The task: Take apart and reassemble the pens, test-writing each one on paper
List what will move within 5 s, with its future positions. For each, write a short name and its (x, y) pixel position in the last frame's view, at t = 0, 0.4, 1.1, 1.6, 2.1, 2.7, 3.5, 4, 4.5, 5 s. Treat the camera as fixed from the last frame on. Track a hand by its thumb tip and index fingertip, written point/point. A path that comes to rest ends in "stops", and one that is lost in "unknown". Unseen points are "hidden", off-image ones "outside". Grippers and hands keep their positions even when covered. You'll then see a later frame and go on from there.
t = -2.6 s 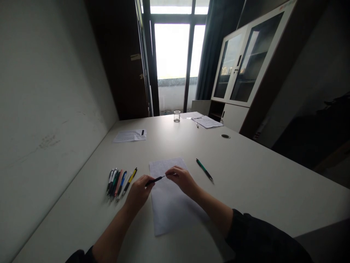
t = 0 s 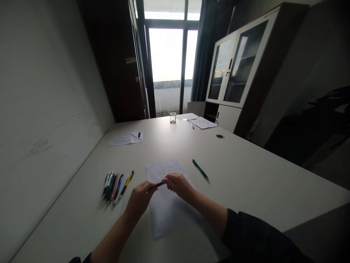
right hand: (163, 179)/(167, 188) (163, 184)/(165, 182) (164, 180)/(167, 188) (163, 183)/(166, 183) (164, 182)/(166, 186) (163, 182)/(165, 183) (164, 180)/(166, 184) (165, 180)/(166, 185) (165, 184)/(164, 181) (165, 182)/(167, 186)

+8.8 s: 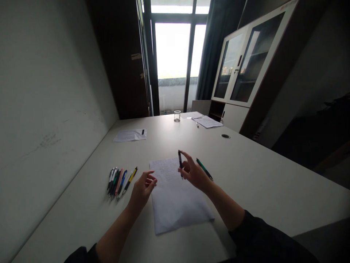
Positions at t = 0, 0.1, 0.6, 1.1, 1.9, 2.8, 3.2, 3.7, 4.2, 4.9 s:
black pen: (180, 164) (184, 163) (188, 162) (187, 163) (189, 161) (186, 166) stops
left hand: (156, 180)/(155, 173) (156, 180)/(156, 174) (157, 181)/(158, 176) (158, 182)/(158, 178) (157, 182)/(158, 179) (163, 197)/(164, 184) stops
right hand: (180, 170)/(180, 153) (182, 169)/(188, 148) (186, 164)/(192, 146) (184, 165)/(190, 148) (186, 162)/(195, 147) (177, 167)/(176, 174) stops

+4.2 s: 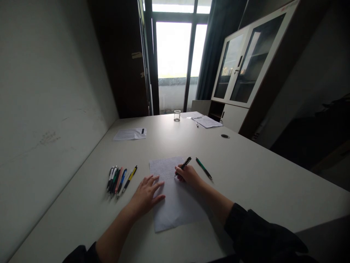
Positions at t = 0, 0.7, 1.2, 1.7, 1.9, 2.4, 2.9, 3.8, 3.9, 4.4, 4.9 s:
black pen: (183, 167) (184, 166) (184, 166) (185, 165) (185, 165) (186, 163) (188, 165) (195, 165) (198, 160) (206, 166) (206, 167)
right hand: (176, 168)/(177, 175) (176, 168)/(177, 174) (177, 166)/(177, 174) (178, 166)/(177, 173) (178, 166)/(177, 173) (180, 162)/(182, 170) (184, 163)/(188, 151) (190, 160)/(189, 154) (193, 159)/(192, 154) (201, 161)/(202, 159) (202, 160)/(202, 160)

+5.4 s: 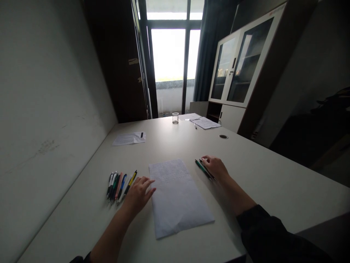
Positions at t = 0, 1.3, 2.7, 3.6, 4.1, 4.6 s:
yellow pen with black grip: (131, 183) (139, 178) (147, 180) (155, 185) (156, 186) (155, 189)
left hand: (154, 188)/(156, 181) (142, 181)/(139, 182) (147, 180)/(138, 171) (154, 186)/(155, 185) (159, 189)/(163, 185) (157, 190)/(162, 190)
right hand: (203, 159)/(202, 160) (196, 163)/(194, 162) (159, 190)/(158, 188) (167, 183)/(169, 190) (167, 184)/(168, 190) (168, 187)/(167, 190)

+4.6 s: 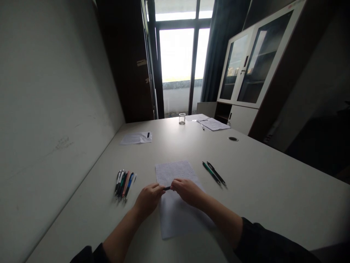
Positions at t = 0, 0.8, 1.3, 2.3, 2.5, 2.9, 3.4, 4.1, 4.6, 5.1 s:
yellow pen with black grip: (161, 189) (161, 189) (160, 189) (161, 189) (161, 189) (161, 188) (160, 188) (160, 187) (159, 187) (155, 183)
left hand: (164, 191)/(168, 190) (162, 191)/(166, 192) (162, 190)/(166, 191) (162, 191)/(166, 190) (162, 191)/(166, 189) (162, 190)/(166, 189) (162, 190)/(166, 188) (161, 189)/(167, 186) (157, 190)/(168, 182) (152, 187)/(163, 179)
right hand: (175, 188)/(173, 191) (171, 185)/(171, 189) (170, 187)/(171, 187) (171, 186)/(172, 188) (170, 188)/(169, 183) (170, 189)/(168, 183) (170, 187)/(169, 185) (171, 186)/(170, 186) (172, 183)/(170, 184) (173, 182)/(171, 182)

